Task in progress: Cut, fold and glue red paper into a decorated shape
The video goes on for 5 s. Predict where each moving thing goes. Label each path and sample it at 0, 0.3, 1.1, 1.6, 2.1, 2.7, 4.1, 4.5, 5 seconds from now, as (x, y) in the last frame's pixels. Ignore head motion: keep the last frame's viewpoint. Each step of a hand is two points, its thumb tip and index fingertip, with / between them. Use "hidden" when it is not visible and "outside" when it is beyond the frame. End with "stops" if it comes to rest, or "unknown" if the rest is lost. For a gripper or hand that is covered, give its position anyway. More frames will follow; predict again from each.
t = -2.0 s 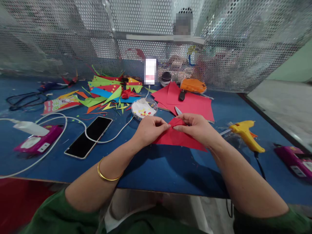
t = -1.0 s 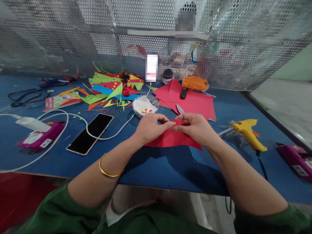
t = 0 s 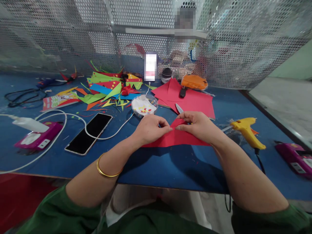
folded red paper shape: (174, 136) (174, 136) (173, 136) (174, 137) (173, 134) (176, 134) (171, 132) (165, 132) (165, 133)
yellow hot glue gun: (246, 129) (246, 129) (246, 129) (246, 129) (246, 129) (246, 129) (257, 120) (200, 123) (191, 130)
left hand: (171, 128)/(169, 133) (171, 128)/(169, 133) (171, 127)/(169, 133) (171, 130)/(170, 135) (171, 116)/(172, 118) (169, 123)/(173, 121) (168, 121)/(173, 120) (166, 116)/(167, 117) (167, 115)/(169, 116)
right hand: (175, 127)/(175, 123) (174, 128)/(174, 123) (175, 126)/(174, 122) (174, 125)/(175, 120) (179, 120)/(178, 115) (186, 114)/(182, 109) (237, 126)/(233, 128) (187, 131)/(184, 125) (183, 135)/(188, 133)

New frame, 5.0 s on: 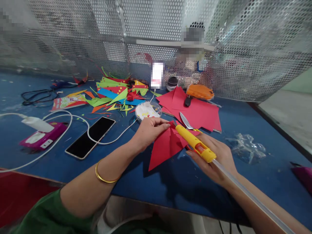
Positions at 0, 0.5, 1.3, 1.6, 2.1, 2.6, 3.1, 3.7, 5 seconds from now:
folded red paper shape: (168, 143) (168, 144) (168, 144) (168, 144) (168, 144) (167, 144) (167, 144) (168, 143) (171, 149)
yellow hot glue gun: (196, 144) (196, 143) (196, 143) (196, 143) (196, 143) (196, 143) (196, 143) (203, 143) hidden
left hand: (171, 125)/(173, 126) (171, 127)/(174, 125) (171, 127)/(174, 126) (172, 127)/(174, 126) (171, 127)/(174, 126) (171, 127)/(174, 125) (172, 127)/(174, 125) (171, 127)/(173, 126) (173, 134)/(180, 133)
right hand: (186, 148)/(192, 146) (188, 148)/(194, 150) (188, 148)/(194, 148) (188, 148)/(196, 149) (189, 147)/(198, 150) (189, 147)/(195, 149) (191, 146)/(199, 152) (192, 147)/(197, 147) (228, 127)/(219, 125)

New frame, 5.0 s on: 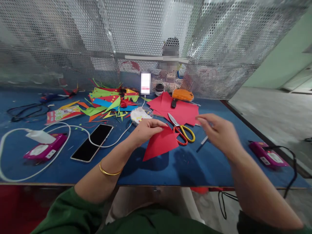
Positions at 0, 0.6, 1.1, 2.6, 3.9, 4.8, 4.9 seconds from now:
folded red paper shape: (163, 141) (155, 133) (158, 131) (166, 134) stops
left hand: (163, 130)/(168, 128) (152, 121)/(156, 119) (151, 121)/(153, 117) (161, 129)/(160, 134) (164, 132)/(162, 135) (162, 131)/(161, 134) (162, 130)/(160, 134)
right hand: (199, 119)/(195, 119) (171, 117)/(172, 121) (172, 115)/(164, 129) (163, 128)/(164, 125) stops

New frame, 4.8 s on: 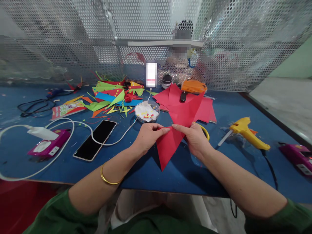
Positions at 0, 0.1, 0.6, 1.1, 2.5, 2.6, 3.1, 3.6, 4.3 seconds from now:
left hand: (170, 129)/(169, 132) (171, 128)/(168, 132) (166, 119)/(167, 132) (172, 132)/(169, 134) (172, 130)/(171, 131) (171, 132)/(169, 132) (172, 132)/(169, 133) (168, 128)/(165, 131) (169, 126)/(166, 132)

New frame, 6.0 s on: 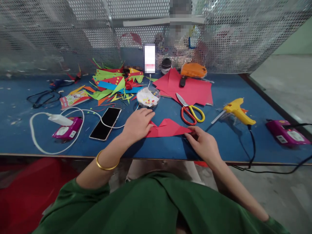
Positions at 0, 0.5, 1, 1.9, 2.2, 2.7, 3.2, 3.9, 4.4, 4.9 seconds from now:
left hand: (154, 126)/(157, 116) (168, 149)/(164, 128) (169, 152)/(164, 129) (158, 135)/(159, 134) (158, 135)/(159, 134) (160, 134)/(160, 135) (160, 133)/(160, 134) (161, 133)/(161, 135) (167, 141)/(162, 126) (162, 142)/(158, 125)
right hand: (186, 133)/(186, 129) (215, 121)/(212, 122) (185, 142)/(188, 129) (181, 133)/(178, 131) (170, 133)/(167, 132) (167, 134)/(165, 134) (171, 132)/(172, 134) (171, 134)/(172, 135) (165, 136)/(166, 125) (155, 142)/(161, 124)

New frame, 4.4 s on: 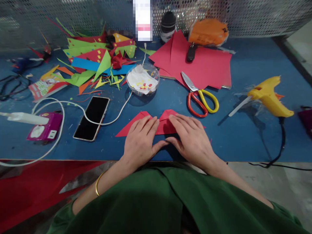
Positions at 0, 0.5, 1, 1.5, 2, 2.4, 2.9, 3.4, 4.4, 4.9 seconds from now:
folded red paper shape: (160, 126) (158, 125) (152, 126) (153, 126) (154, 129) (156, 128) (159, 125) (163, 123) (166, 127) (168, 126)
left hand: (169, 141)/(161, 122) (162, 141)/(156, 120) (159, 137)/(148, 116) (156, 133)/(148, 114) (161, 140)/(152, 119) (162, 146)/(154, 123) (159, 136)/(157, 119) (159, 133)/(161, 127) (170, 134)/(168, 136) (172, 133)/(168, 136)
right hand: (167, 136)/(167, 120) (153, 142)/(161, 118) (152, 137)/(159, 115) (151, 135)/(158, 113) (156, 134)/(163, 115) (158, 135)/(164, 115) (165, 131)/(163, 117) (179, 130)/(172, 126) (184, 134)/(184, 135) (186, 132)/(187, 134)

